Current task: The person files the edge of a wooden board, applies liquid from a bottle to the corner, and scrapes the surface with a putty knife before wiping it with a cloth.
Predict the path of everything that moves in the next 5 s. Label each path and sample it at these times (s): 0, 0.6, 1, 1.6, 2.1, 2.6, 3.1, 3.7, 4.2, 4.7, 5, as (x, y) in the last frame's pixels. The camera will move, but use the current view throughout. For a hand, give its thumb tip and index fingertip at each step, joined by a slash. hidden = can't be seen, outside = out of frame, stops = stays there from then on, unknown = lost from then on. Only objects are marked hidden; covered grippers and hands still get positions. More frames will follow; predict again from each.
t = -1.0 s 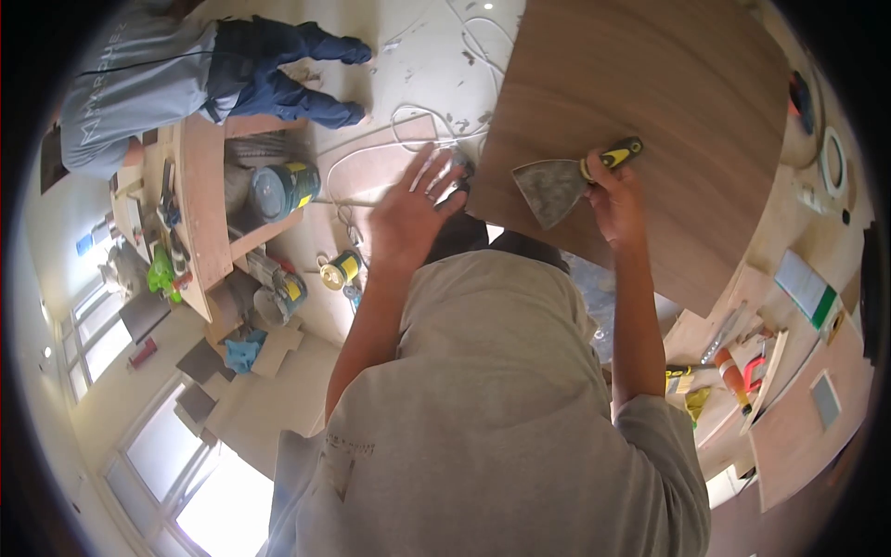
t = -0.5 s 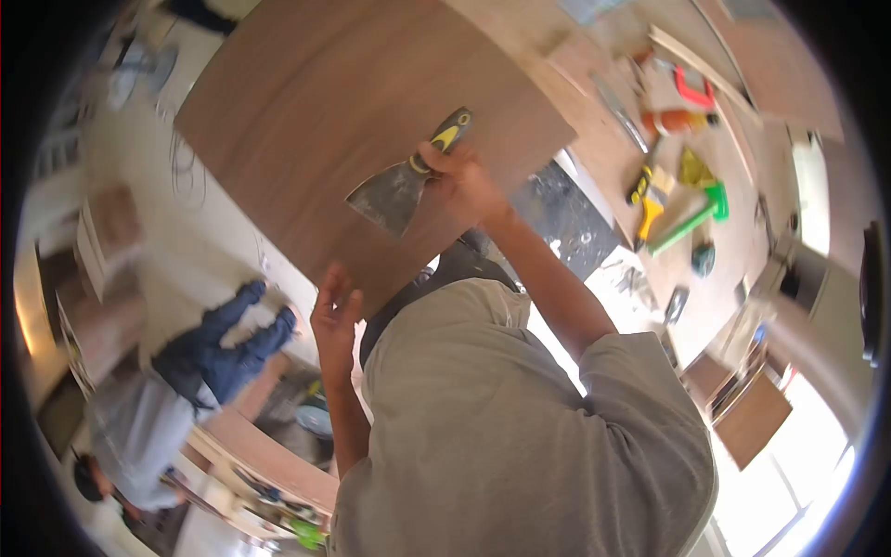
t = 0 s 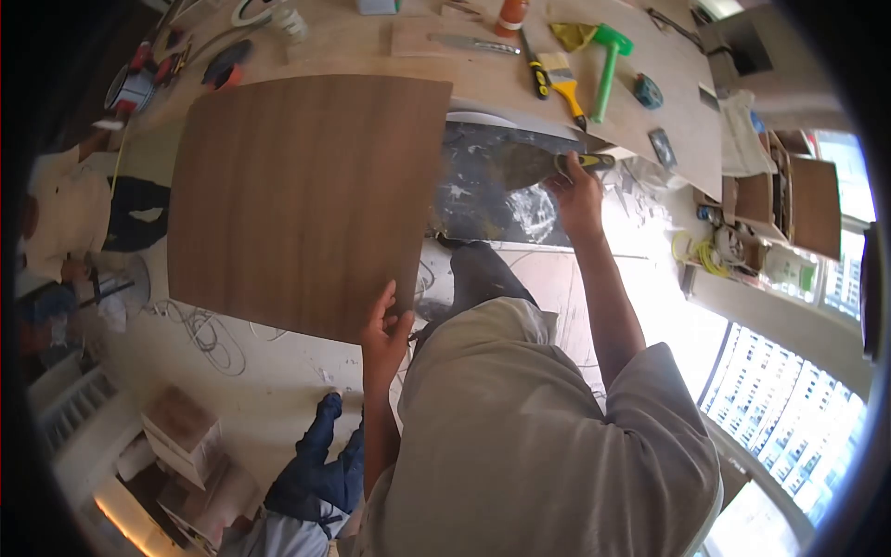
putty knife with black and yellow handle: (546, 164) (650, 133) (624, 114) (625, 107) (625, 107) (625, 107) (625, 107) (625, 107) (625, 107) (619, 128) (448, 260)
yellow cloth: (572, 35) (572, 35) (572, 35) (552, 5) (330, 286) (347, 432) (359, 466) (463, 281) (630, 110) (642, 108) (513, 277)
left hand: (410, 314)/(393, 285) (406, 288)/(387, 261) (433, 261)/(410, 236) (286, 168)/(349, 132) (322, 312)/(351, 267) (338, 453)/(355, 403) (343, 457)/(368, 416) (421, 325)/(436, 277) (508, 255)/(488, 233) (536, 245)/(517, 227) (484, 272)/(496, 239)
right hand: (573, 155)/(565, 156) (650, 131)/(652, 114) (627, 112)/(624, 99) (559, 15)/(558, 13) (344, 269)/(349, 256) (366, 401)/(361, 393) (375, 432)/(365, 430) (474, 276)/(462, 269) (616, 111)/(625, 107) (619, 114)/(629, 107) (529, 279)/(513, 260)

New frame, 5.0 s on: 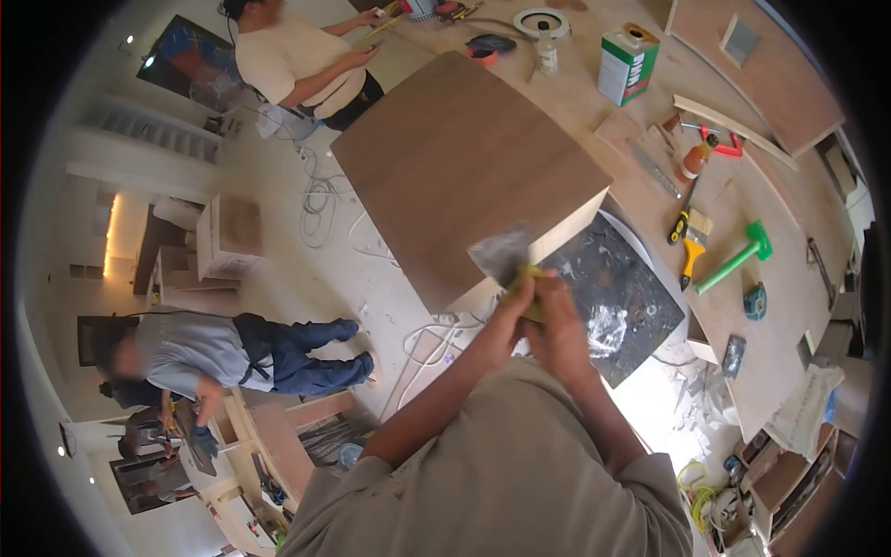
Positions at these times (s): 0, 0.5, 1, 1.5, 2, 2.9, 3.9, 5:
putty knife with black and yellow handle: (510, 267) (416, 337) (431, 350) (496, 360) (477, 294) (720, 222) stops
yellow cloth: (530, 291) (376, 332) (391, 332) (457, 332) (483, 328) (744, 237) (733, 216) (733, 216)
left hand: (519, 278)/(546, 276) (407, 359)/(420, 360) (389, 402)/(402, 386) (443, 400)/(443, 382) (451, 311)/(473, 316) (503, 316)/(499, 317) (433, 319)/(429, 319) (432, 323)/(429, 316)
right hand: (543, 316)/(542, 289) (416, 347)/(396, 319) (398, 321)/(391, 307) (477, 326)/(476, 322) (476, 348)/(479, 328) (731, 241)/(738, 236) (731, 262)/(731, 269) (687, 230)/(694, 227)

